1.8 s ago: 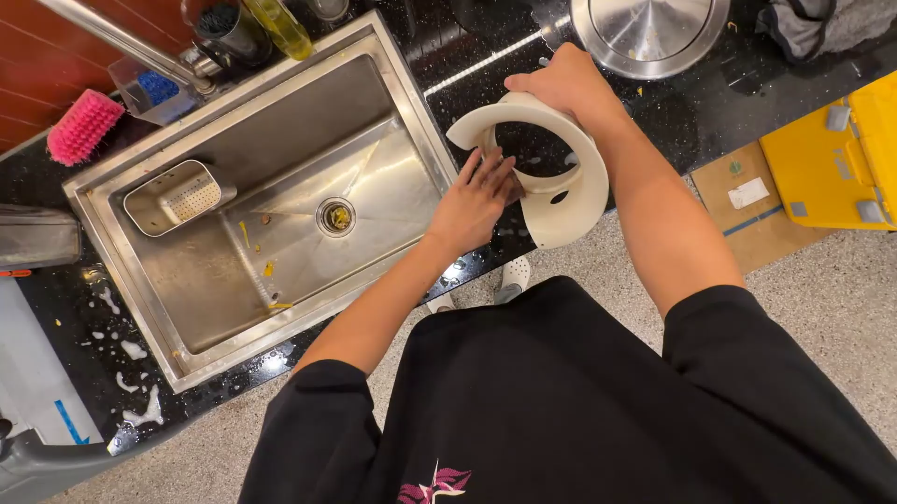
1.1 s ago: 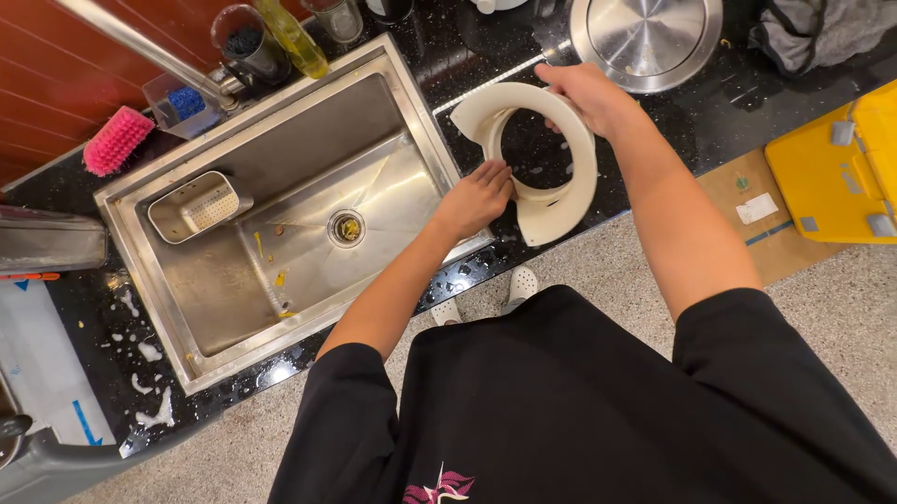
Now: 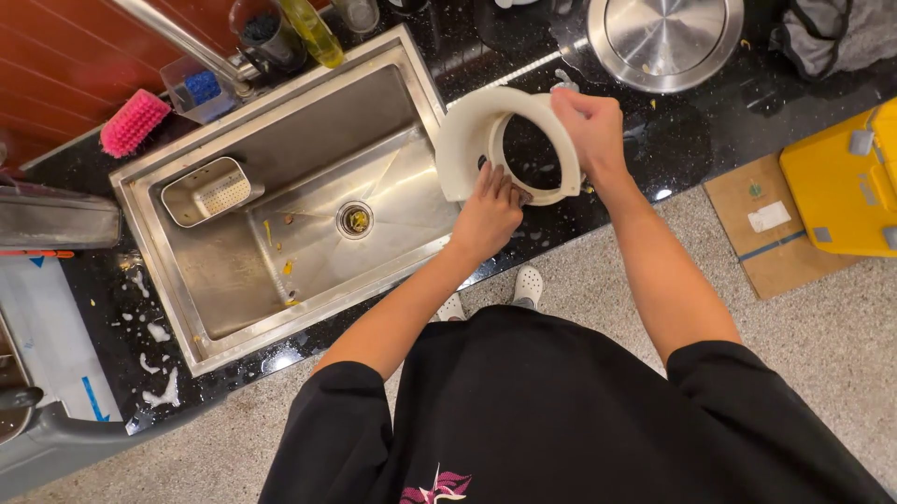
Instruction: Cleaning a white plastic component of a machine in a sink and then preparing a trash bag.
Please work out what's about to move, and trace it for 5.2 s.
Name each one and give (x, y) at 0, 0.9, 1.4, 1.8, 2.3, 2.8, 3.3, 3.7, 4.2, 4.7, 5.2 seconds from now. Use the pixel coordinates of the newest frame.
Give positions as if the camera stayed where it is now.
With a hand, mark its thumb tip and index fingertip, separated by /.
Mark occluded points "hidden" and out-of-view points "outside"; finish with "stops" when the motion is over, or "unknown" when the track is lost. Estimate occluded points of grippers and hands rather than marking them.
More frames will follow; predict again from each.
white plastic ring-shaped machine part: (505, 144) (504, 144) (517, 154) (515, 162) (544, 159) (546, 153) (542, 161) (534, 180) (515, 182) (530, 135) (549, 121)
pinkish-red scouring sponge: hidden hidden (520, 215) (531, 222) (529, 160) (518, 181) (523, 194) (533, 165) (499, 177) (525, 186) (565, 176)
left hand: (508, 208)/(506, 189) (498, 219)/(513, 221) (515, 247)/(522, 219) (545, 234)/(536, 228) (517, 170)/(525, 159) (527, 189)/(523, 182) (533, 201)/(531, 197) (523, 180)/(526, 175) (497, 174)/(499, 169) (529, 207)/(525, 203) (551, 186)/(551, 178)
right hand: (555, 96)/(551, 94) (543, 106)/(540, 113) (573, 143)/(552, 147) (587, 163)/(574, 171) (596, 110)/(570, 119) (599, 107)/(587, 98) (585, 110)/(571, 106) (564, 123)/(550, 115) (551, 129)/(537, 123) (596, 134)/(570, 130) (589, 137)/(589, 144)

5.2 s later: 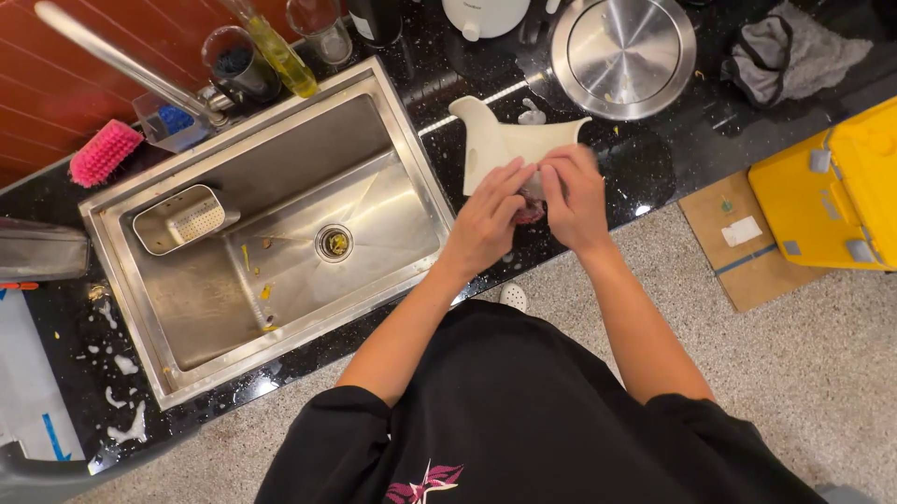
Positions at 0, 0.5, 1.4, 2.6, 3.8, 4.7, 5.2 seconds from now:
white plastic ring-shaped machine part: (512, 147) (523, 143) (550, 142) (562, 134) (587, 135) (516, 214) (386, 267)
pinkish-red scouring sponge: (530, 199) (545, 126) hidden hidden (544, 213) (398, 257) hidden
left hand: (518, 208)/(516, 202) (549, 153)/(542, 114) (525, 144)/(513, 108) (495, 192)/(466, 142) (535, 235)/(550, 205) (395, 257)/(389, 261) (247, 296)/(269, 304)
right hand: (549, 162)/(551, 169) (554, 168)/(563, 187) (589, 161)/(583, 189) (625, 161)/(564, 153) (582, 169)/(549, 152) (508, 206)/(491, 202) (370, 265)/(363, 251)

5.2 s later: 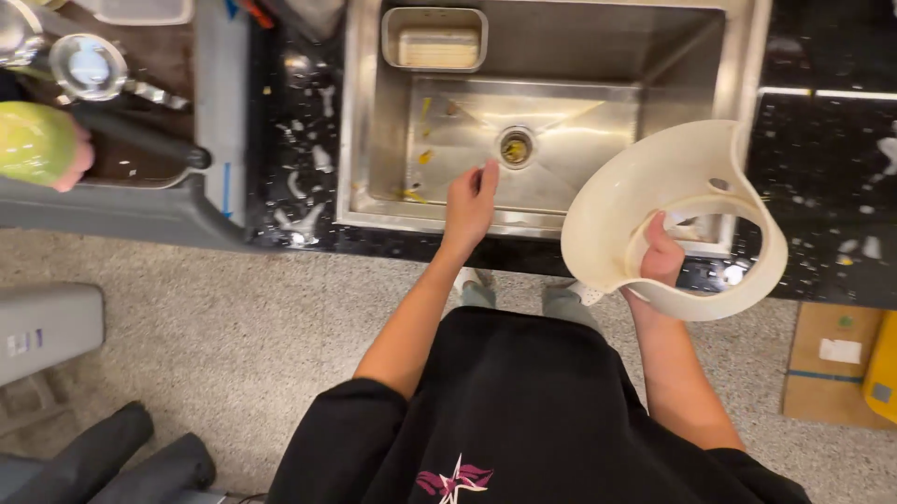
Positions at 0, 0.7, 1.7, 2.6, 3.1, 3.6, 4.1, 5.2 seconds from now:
white plastic ring-shaped machine part: (670, 220) (725, 185) (631, 152) (591, 93) (626, 87) (621, 93) (614, 95) (620, 77)
left hand: (490, 163)/(497, 182) (502, 82)/(493, 116) outside (602, 43)/(592, 65) (623, 48)/(618, 54) (615, 66)/(614, 70) (604, 53)/(603, 62) (553, 74)/(522, 58)
right hand: (661, 209)/(641, 188) (699, 173)/(680, 161) (619, 174)/(624, 160) (610, 121)/(584, 120) (687, 93)/(653, 104) (698, 54)/(668, 61) (648, 76)/(637, 89) (704, 46)/(678, 62)

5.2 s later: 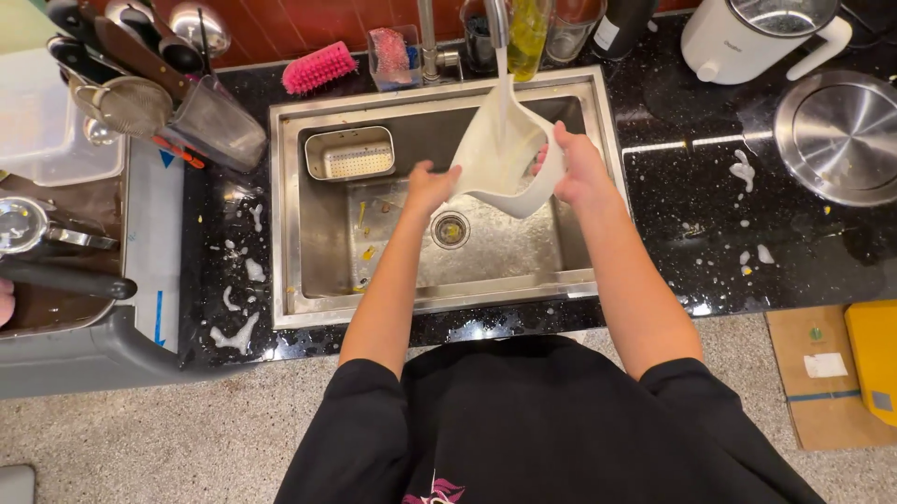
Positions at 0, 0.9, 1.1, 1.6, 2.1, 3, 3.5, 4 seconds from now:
white plastic ring-shaped machine part: (505, 154) (527, 185) (524, 185) (536, 163) (506, 155) (482, 167) (488, 148) (539, 166)
left hand: (451, 162)/(424, 154) (492, 179)/(479, 168) (485, 175)/(484, 172) (493, 185)/(481, 180) (459, 164)/(455, 156) (444, 152)/(424, 133) (450, 185)/(452, 180) (505, 191)/(505, 187)
right hand: (558, 120)/(545, 135) (600, 167)/(575, 163) (603, 159)/(573, 158) (599, 152)/(583, 145) (574, 155)/(550, 148) (527, 190)/(516, 192) (530, 167)/(530, 152) (576, 172)/(581, 167)

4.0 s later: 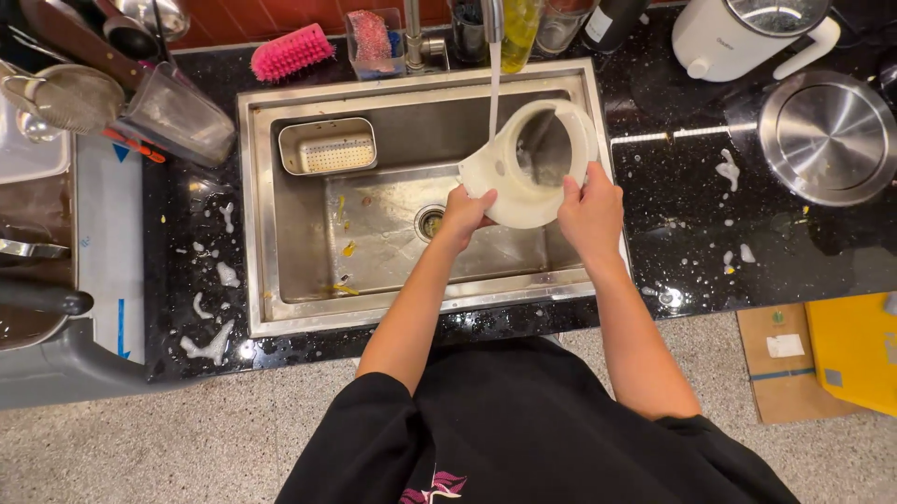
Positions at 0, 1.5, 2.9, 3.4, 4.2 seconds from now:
white plastic ring-shaped machine part: (530, 165) (482, 181) (516, 189) (519, 199) (544, 197)
left hand: (493, 189)/(493, 184) (460, 224)/(454, 190) (484, 219)/(475, 228) (448, 76)/(451, 79) (465, 118)/(476, 126)
right hand: (570, 175)/(575, 169) (521, 201)/(522, 190) (531, 222)/(529, 214) (537, 231)/(532, 225) (586, 225)/(573, 223)

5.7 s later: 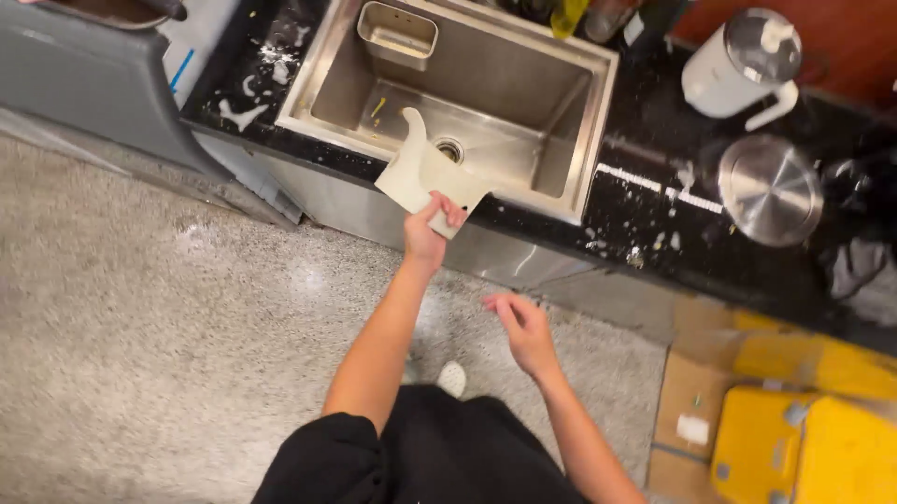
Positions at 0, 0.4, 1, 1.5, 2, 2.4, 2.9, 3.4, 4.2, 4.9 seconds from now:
white plastic ring-shaped machine part: (428, 179) (436, 188) (318, 307) (179, 231) outside outside outside outside stops
left hand: (437, 193)/(441, 208) (433, 204)/(427, 226) (276, 331)/(271, 348) (159, 252)/(168, 247) (13, 191)/(25, 201) outside outside outside outside outside/(38, 233)
right hand: (505, 304)/(496, 303) (537, 319)/(526, 320) (378, 317)/(387, 298) (229, 221)/(239, 212) outside/(2, 90) outside outside outside outside (19, 315)/(53, 342)

